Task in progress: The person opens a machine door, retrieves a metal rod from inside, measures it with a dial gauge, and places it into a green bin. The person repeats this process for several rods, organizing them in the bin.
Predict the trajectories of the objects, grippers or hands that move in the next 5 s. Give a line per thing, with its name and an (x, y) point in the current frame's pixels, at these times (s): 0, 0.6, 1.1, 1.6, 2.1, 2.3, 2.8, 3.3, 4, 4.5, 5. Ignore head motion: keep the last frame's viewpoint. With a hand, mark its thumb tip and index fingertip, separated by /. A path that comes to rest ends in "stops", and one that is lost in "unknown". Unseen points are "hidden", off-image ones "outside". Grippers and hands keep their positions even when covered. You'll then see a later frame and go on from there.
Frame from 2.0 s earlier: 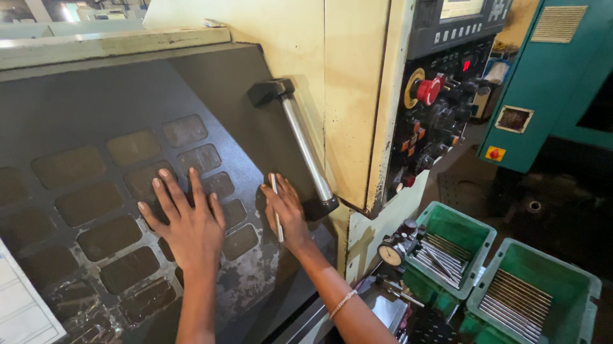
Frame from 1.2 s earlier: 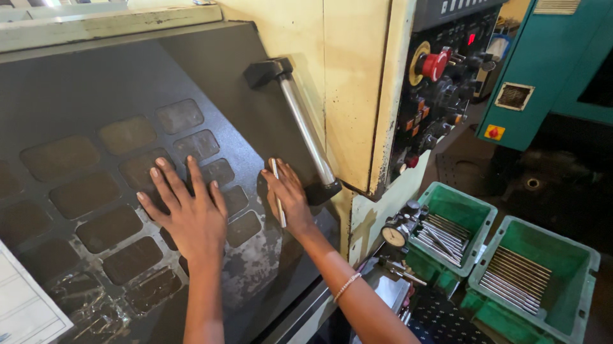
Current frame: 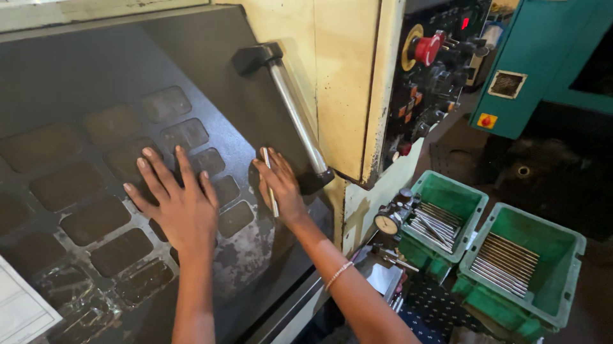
grey sliding machine door with handle: (142, 161) (142, 161) (142, 161) (142, 161) (142, 161) (142, 161) (142, 161) (142, 161) (115, 186) outside outside
slim steel rod: (270, 183) (271, 183) (271, 183) (272, 184) (270, 187) (269, 187) (271, 188) (301, 233) (356, 234) (304, 251) (225, 270)
left hand: (202, 172)/(178, 152) (202, 173)/(179, 155) (203, 173)/(178, 155) (201, 173)/(177, 157) (200, 178)/(178, 163) (201, 179)/(178, 163) (200, 178)/(178, 164) (287, 147)/(263, 128) (304, 137)/(301, 146) (190, 203)/(189, 212) outside
right hand: (263, 176)/(257, 161) (264, 177)/(258, 162) (263, 176)/(258, 159) (258, 177)/(263, 153) (256, 178)/(268, 149) (258, 176)/(266, 149) (260, 177)/(265, 151) (288, 213)/(293, 189) (356, 217)/(342, 225) (302, 232)/(289, 242) (222, 248)/(211, 271)

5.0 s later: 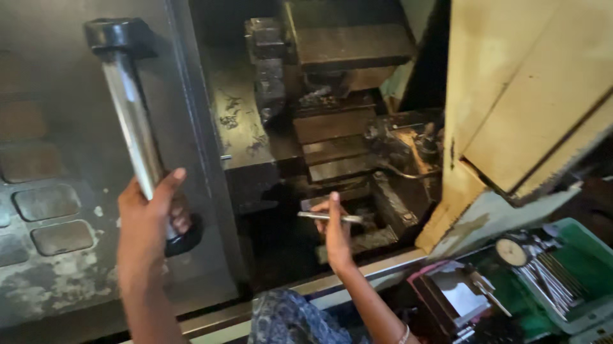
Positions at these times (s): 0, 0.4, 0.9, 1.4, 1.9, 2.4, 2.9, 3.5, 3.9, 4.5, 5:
grey sliding machine door with handle: (81, 162) (18, 154) (14, 148) (24, 146) (27, 139) (26, 138) (54, 148) (66, 149) (73, 149) stops
slim steel rod: (329, 217) (246, 192) (233, 181) (222, 172) (225, 154) (217, 158) stops
slim steel rod: (226, 158) (226, 158) (226, 157) (243, 148) (241, 153) (239, 157) (243, 160) (241, 159) (241, 159) (242, 159) (232, 178)
left hand: (180, 174)/(171, 183) (111, 188)/(109, 194) (115, 191)/(113, 201) (119, 194)/(114, 202) (120, 197)/(116, 203) (122, 198)/(117, 202) (116, 203)/(113, 206) (112, 205)/(107, 208) (111, 209)/(106, 212) (110, 213)/(105, 219) (103, 213)/(92, 207)
right hand: (336, 197)/(316, 212) (241, 164)/(235, 176) (244, 139)/(238, 145) (240, 134)/(227, 141) (223, 140)/(223, 157) (228, 148)/(237, 151) (226, 154)/(231, 154) (226, 153)/(233, 153) (225, 152)/(232, 151) (227, 155)/(233, 155) (222, 148)/(223, 151)

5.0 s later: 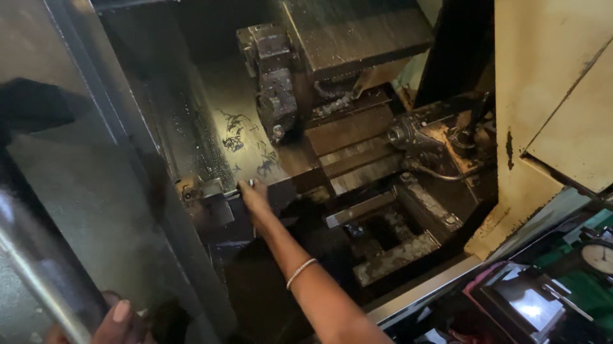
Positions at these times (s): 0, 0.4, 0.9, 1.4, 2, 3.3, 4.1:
grey sliding machine door with handle: (72, 210) (63, 212) (101, 233) (164, 222) (261, 165) (399, 121) (407, 157)
slim steel rod: (232, 193) (233, 193) (256, 193) hidden hidden hidden hidden
slim steel rod: (254, 209) (255, 235) (336, 285) (453, 309) (512, 286) outside (565, 296)
left hand: (118, 291)/(103, 283) (123, 302)/(119, 302) (140, 288)/(134, 291) (264, 235)/(251, 252) (421, 175)/(401, 184) (590, 106)/(554, 101) (579, 115)/(548, 111)
right hand: (238, 178)/(238, 180) (245, 190)/(247, 200) (323, 252)/(326, 251) (447, 266)/(455, 273) (509, 244)/(503, 241) outside (558, 299)/(557, 286)

